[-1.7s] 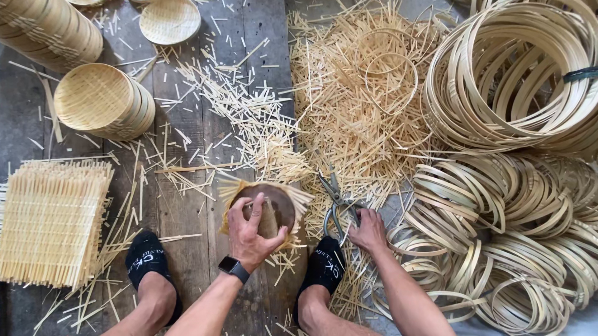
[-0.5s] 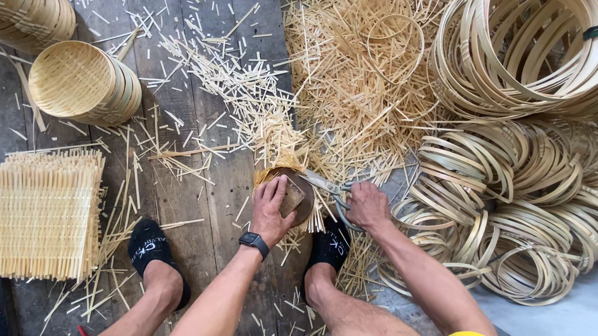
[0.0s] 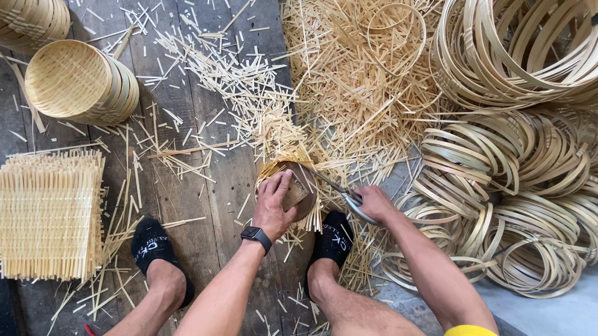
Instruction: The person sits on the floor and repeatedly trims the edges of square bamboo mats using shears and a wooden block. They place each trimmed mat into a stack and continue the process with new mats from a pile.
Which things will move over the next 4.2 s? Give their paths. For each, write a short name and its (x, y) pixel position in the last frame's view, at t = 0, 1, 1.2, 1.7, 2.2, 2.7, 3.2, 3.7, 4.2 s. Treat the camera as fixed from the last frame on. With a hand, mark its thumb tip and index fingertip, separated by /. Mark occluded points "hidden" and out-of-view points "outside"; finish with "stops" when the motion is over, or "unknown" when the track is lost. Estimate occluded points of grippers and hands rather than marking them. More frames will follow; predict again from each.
metal shears: (344, 192) (344, 189) (330, 183) (330, 180) (328, 181) (326, 180) (330, 179) (330, 179) (325, 179)
round wooden mold with block handle: (292, 191) (293, 192) (294, 196) (286, 192) (286, 193) (276, 191) stops
woven bamboo tray with rim: (285, 182) (288, 180) (289, 186) (282, 186) (282, 188) (273, 188) (279, 186) (279, 186) (277, 191)
left hand: (294, 210)/(289, 171) (295, 211)/(293, 174) (293, 215)/(300, 175) (297, 210)/(285, 171) (291, 216)/(277, 170) (285, 221)/(275, 168) (285, 217)/(282, 170) (286, 215)/(294, 175) (293, 217)/(293, 182)
right hand: (351, 204)/(360, 204) (355, 193)/(364, 193) (346, 188)/(356, 181) (347, 184)/(353, 181) (346, 185)/(352, 182) (346, 183)/(350, 183) (347, 185)/(352, 181) (340, 187)/(349, 176) (336, 191)/(345, 175)

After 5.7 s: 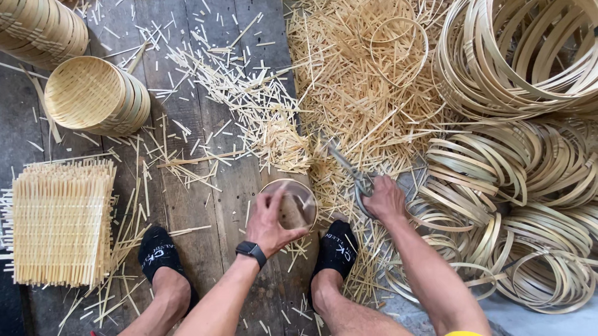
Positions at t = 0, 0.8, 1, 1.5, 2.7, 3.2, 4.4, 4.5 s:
metal shears: (356, 177) (367, 174) stops
round wooden mold with block handle: (289, 207) (298, 219) (297, 220) (294, 221) (287, 208) (299, 217) (300, 218) (292, 216)
woven bamboo tray with rim: (287, 205) (296, 218) (295, 220) (293, 220) (286, 204) (297, 201) (103, 82) (103, 82)
left hand: (302, 235)/(282, 187) (295, 197)/(288, 185) (285, 190)/(275, 179) (269, 211)/(262, 208) (272, 225)/(266, 211) (280, 201)/(285, 193) (275, 199)/(286, 212) (274, 207)/(282, 205)
right hand: (359, 194)/(375, 192) (314, 202)/(316, 198) (315, 207)/(324, 200) (318, 209)/(320, 210) (313, 211)/(315, 206) (297, 224)/(311, 201) (326, 215)/(308, 198) (318, 205)/(301, 197)

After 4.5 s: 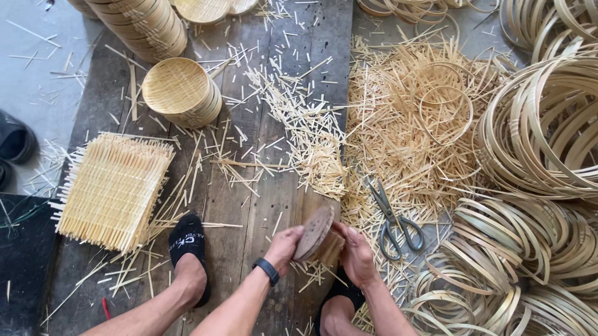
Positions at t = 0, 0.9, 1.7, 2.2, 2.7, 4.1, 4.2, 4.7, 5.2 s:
round wooden mold with block handle: (320, 237) (295, 227) (293, 226) hidden hidden hidden hidden hidden hidden
square woven bamboo mat: (115, 191) (120, 181) (244, 188) (296, 222) (290, 222) (306, 225) stops
thin bamboo ring: hidden hidden hidden hidden hidden (432, 231) (413, 230) (351, 255) (332, 254)
left hand: (300, 227)/(306, 228) (148, 202)/(148, 201) (224, 210)/(234, 207) (268, 221)/(258, 209) (262, 214)/(246, 201) (368, 218)/(367, 198) (351, 198)/(368, 203) (313, 195)/(300, 218) (317, 200)/(302, 212)
right hand: (349, 232)/(331, 222) (324, 236)/(319, 241) (348, 223)/(332, 223) (324, 230)/(327, 223) (381, 228)/(390, 223) (489, 254)/(490, 257) (463, 247)/(465, 250) (402, 217)/(401, 252) (377, 221)/(396, 253)

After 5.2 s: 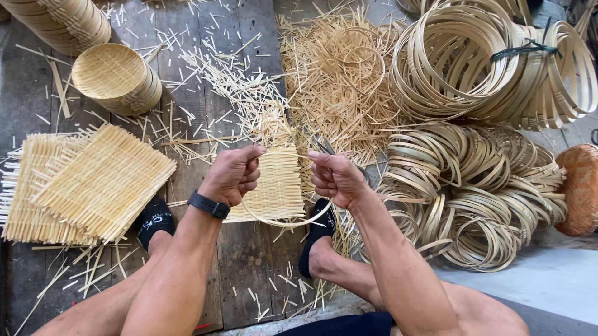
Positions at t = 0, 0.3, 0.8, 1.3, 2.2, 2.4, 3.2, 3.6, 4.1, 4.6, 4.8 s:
thin bamboo ring: (285, 187) (285, 179) (299, 167) (295, 217) (268, 164) (277, 191) (262, 170) (256, 180) (254, 186) stops
left hand: (262, 144)/(251, 157) (244, 142)/(240, 159) (251, 160)/(270, 160) (249, 139)/(274, 185) (216, 141)/(238, 144) (236, 152)/(246, 161) (221, 147)/(229, 160) (220, 153)/(219, 168) (225, 182)/(221, 178) (228, 186)/(222, 183) (227, 187)/(222, 184)
right hand: (315, 150)/(335, 171) (324, 143)/(326, 165) (344, 135)/(333, 132) (278, 187)/(270, 176) (319, 147)/(301, 145) (315, 153)/(298, 153) (308, 155)/(292, 168) (300, 159)/(302, 182) (283, 178)/(287, 174) stops

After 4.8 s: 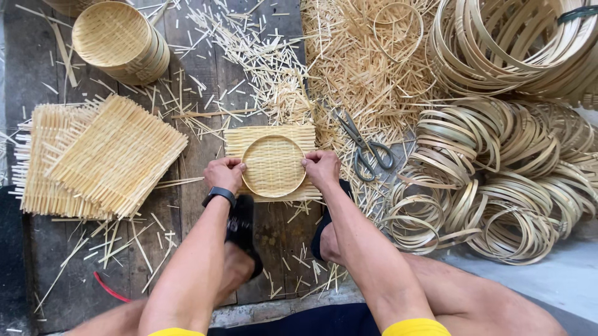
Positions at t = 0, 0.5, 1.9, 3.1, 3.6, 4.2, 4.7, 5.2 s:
metal shears: (363, 146) (363, 146) (363, 146) (363, 146) (363, 146) (352, 167) (340, 161) (335, 168)
round wooden mold with block handle: hidden hidden hidden hidden (277, 136) (271, 159) (277, 154) (282, 155)
square woven bamboo mat: (272, 163) (272, 163) (270, 157) (266, 170) (291, 141) (270, 155) (277, 150) (282, 149)
thin bamboo ring: (273, 166) (272, 164) (271, 166) hidden hidden (268, 159) (277, 154) (281, 155)
left hand: (243, 165)/(239, 162) (241, 166)/(237, 162) (263, 145)/(264, 137) (264, 138)/(259, 147) (274, 160)/(271, 147) (289, 170)/(271, 143) (292, 175)/(276, 135) (297, 171)/(266, 137)
right hand: (304, 160)/(307, 157) (301, 161)/(304, 158) (250, 202)/(250, 165) (272, 137)/(271, 151) (396, 138)/(404, 136) (353, 190)/(361, 183) (322, 174)/(323, 180) (333, 181)/(349, 180)

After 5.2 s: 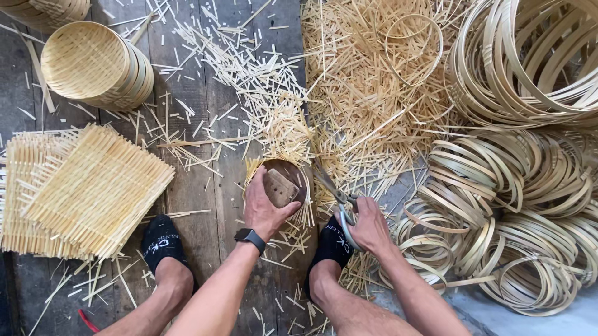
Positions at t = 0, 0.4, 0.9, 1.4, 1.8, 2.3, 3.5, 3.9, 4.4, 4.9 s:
metal shears: (340, 199) (335, 191) (330, 187) (331, 186) (329, 190) (327, 187) (333, 185) (331, 188) (325, 187) (365, 173)
round wooden mold with block handle: (280, 186) (285, 190) (286, 192) (285, 193) (283, 193) (286, 197) (285, 200) (278, 197) (280, 200) (285, 202)
square woven bamboo mat: (279, 182) (283, 182) (285, 184) (282, 184) (280, 187) (281, 191) (283, 197) (278, 195) (279, 199) (284, 201)
thin bamboo ring: (279, 187) (282, 190) (285, 192) (285, 193) (282, 193) (285, 197) (284, 200) (278, 197) (280, 200) (285, 202)
left hand: (296, 204)/(263, 167) (298, 211)/(281, 170) (307, 204)/(266, 173) (305, 207)/(268, 175) (296, 214)/(272, 173) (289, 222)/(287, 177) (287, 226)/(293, 183) (296, 211)/(268, 177) (287, 219)/(285, 180) (297, 211)/(269, 184)
right hand: (336, 213)/(356, 211) (348, 198)/(356, 196) (339, 196)/(353, 188) (340, 200)/(355, 188) (339, 201)/(353, 193) (339, 199)/(352, 191) (341, 198)/(355, 185) (340, 195)/(353, 185) (335, 197)/(348, 185) (357, 187)/(384, 182)

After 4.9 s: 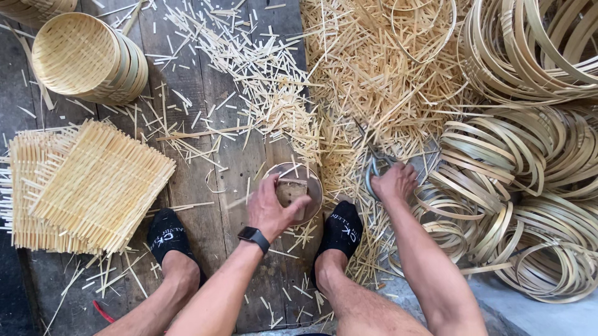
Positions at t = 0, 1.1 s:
left hand: (304, 201)/(274, 174) (269, 166)/(267, 162)
right hand: (367, 173)/(396, 167) (320, 191)/(323, 185)

